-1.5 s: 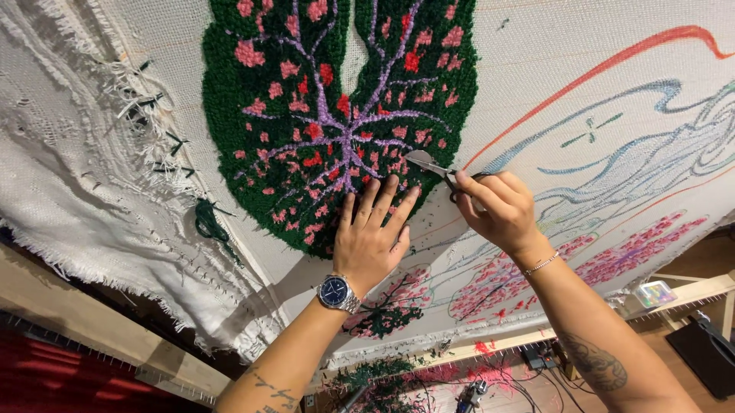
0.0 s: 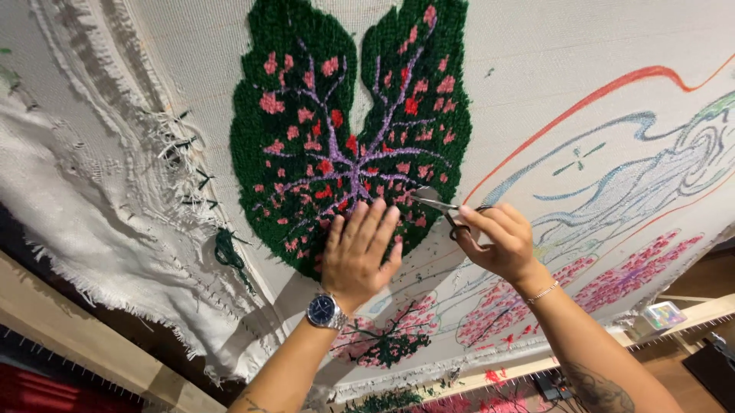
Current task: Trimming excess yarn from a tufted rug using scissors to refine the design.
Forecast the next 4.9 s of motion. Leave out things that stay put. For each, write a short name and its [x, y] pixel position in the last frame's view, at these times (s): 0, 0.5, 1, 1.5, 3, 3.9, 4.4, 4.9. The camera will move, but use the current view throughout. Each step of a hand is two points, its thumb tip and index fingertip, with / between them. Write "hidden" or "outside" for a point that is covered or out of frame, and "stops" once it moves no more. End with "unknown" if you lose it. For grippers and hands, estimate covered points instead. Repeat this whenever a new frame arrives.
duckbill scissors with black handles: [444, 208] [463, 197] [456, 188] [454, 186] [432, 183] [481, 227] [474, 251] [449, 260]
left hand: [398, 244]/[393, 209] [393, 210]/[353, 162] [373, 211]/[332, 162] [378, 210]/[339, 160] [398, 227]/[390, 182] [439, 261]/[437, 248] [417, 248]/[411, 206] [412, 306]/[383, 304]
right hand: [463, 227]/[462, 206] [482, 216]/[480, 199] [481, 208]/[475, 191] [480, 206]/[474, 187] [457, 201]/[445, 182] [489, 252]/[492, 230] [489, 280]/[483, 257] [469, 288]/[468, 260]

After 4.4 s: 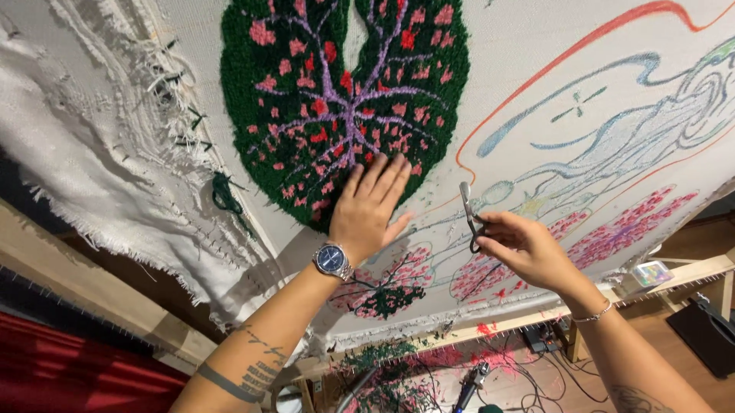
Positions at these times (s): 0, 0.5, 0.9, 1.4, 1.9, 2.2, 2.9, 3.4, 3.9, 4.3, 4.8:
duckbill scissors with black handles: [470, 215] [444, 224] [426, 214] [419, 207] [415, 204] [414, 205] [408, 202] [405, 202] [401, 199] stops
left hand: [411, 209]/[406, 166] [406, 270]/[378, 267] [424, 261]/[426, 224] [417, 254]/[416, 210] [415, 251]/[411, 208] [413, 252]/[412, 209] [411, 250]/[407, 206] [408, 249]/[404, 207] [407, 247]/[400, 204] stops
right hand: [484, 244]/[479, 221] [463, 251]/[463, 224] [441, 229]/[434, 208] [440, 221]/[429, 205] [433, 219]/[422, 202] [431, 220]/[424, 201] [423, 218]/[417, 200] [421, 216]/[414, 199] [414, 216]/[408, 198] stops

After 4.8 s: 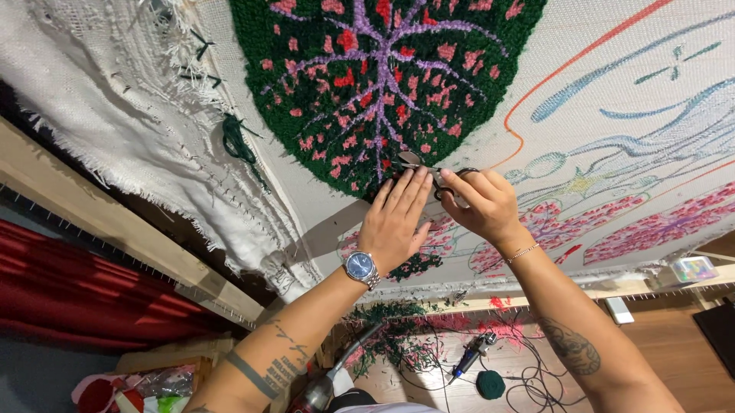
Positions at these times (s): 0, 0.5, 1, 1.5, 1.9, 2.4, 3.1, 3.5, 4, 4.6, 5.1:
duckbill scissors with black handles: [431, 170] [438, 174] [423, 160] [424, 164] [425, 163] [423, 163] [415, 167] [412, 169] [413, 170] [419, 164] [420, 164]
left hand: [429, 225]/[427, 176] [403, 198]/[405, 162] [365, 156]/[384, 114] stops
right hand: [448, 189]/[443, 169] [460, 190]/[452, 173] [445, 179]/[433, 158] [441, 185]/[436, 162] [448, 182]/[435, 162] [442, 184]/[434, 164] [434, 188]/[425, 169] [430, 188]/[422, 167] [431, 189]/[422, 171] [437, 184]/[428, 169] [440, 184]/[431, 167]

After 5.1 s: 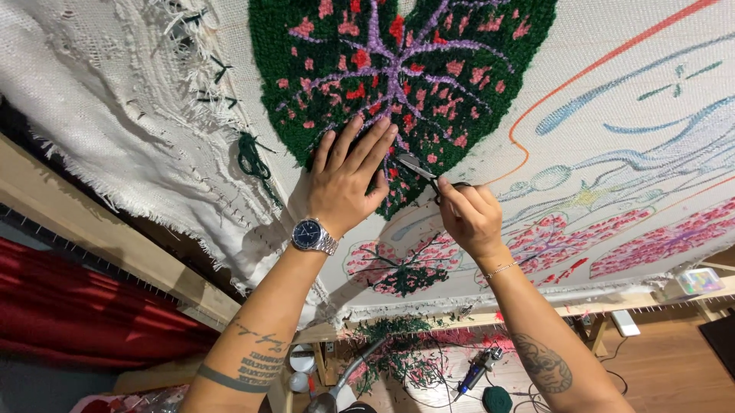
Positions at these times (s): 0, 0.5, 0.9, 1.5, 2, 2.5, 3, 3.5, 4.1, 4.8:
duckbill scissors with black handles: [428, 176] [424, 178] [424, 177] [422, 172] [422, 171] [420, 164] [422, 162] [421, 162] [417, 159] [415, 158]
left hand: [379, 171]/[395, 129] [380, 171]/[393, 128] [380, 170]/[394, 127] [379, 170]/[393, 126] [369, 161]/[381, 114] [361, 154]/[371, 101] stops
right hand: [448, 195]/[440, 178] [438, 199]/[435, 177] [437, 198]/[436, 176] [439, 192]/[431, 173] [441, 191]/[431, 174] [442, 185]/[432, 163] [448, 182]/[436, 160] [448, 179]/[434, 161] [445, 177]/[428, 155] [452, 170]/[429, 159]

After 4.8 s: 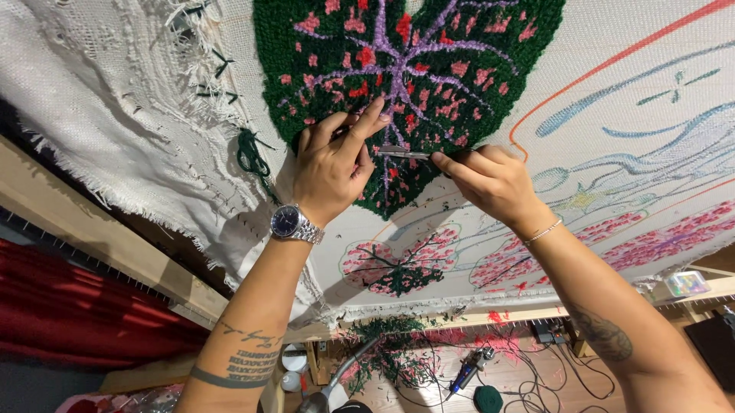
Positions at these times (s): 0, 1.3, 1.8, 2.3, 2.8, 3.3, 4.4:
duckbill scissors with black handles: [419, 155] [419, 155] [439, 179] [454, 188] [425, 181] [420, 180] [426, 174]
left hand: [364, 150]/[380, 101] [364, 152]/[382, 103] [370, 153]/[386, 106] [405, 175]/[408, 141] [413, 180]/[409, 131] [412, 164]/[410, 129] [411, 162]/[406, 131]
right hand: [456, 169]/[434, 157] [454, 168]/[433, 151] [457, 199]/[461, 167] [468, 219]/[471, 187] [430, 206]/[438, 183] [420, 206]/[431, 183] [432, 196]/[437, 173]

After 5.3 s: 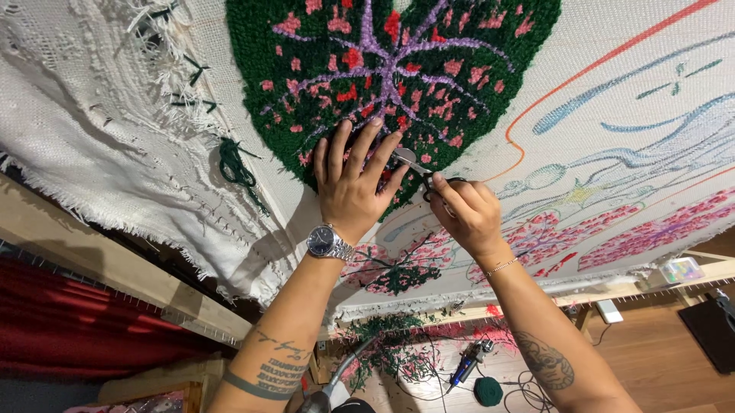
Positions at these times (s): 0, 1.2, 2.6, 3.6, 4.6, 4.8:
duckbill scissors with black handles: [424, 171] [421, 168] [419, 168] [416, 170] [411, 169] [409, 167]
left hand: [405, 165]/[397, 133] [401, 167]/[387, 127] [385, 164]/[377, 121] stops
right hand: [437, 196]/[435, 174] [438, 189]/[431, 169] [431, 192]/[430, 167] [421, 198]/[429, 169] [416, 200]/[421, 174] [412, 197]/[421, 171]

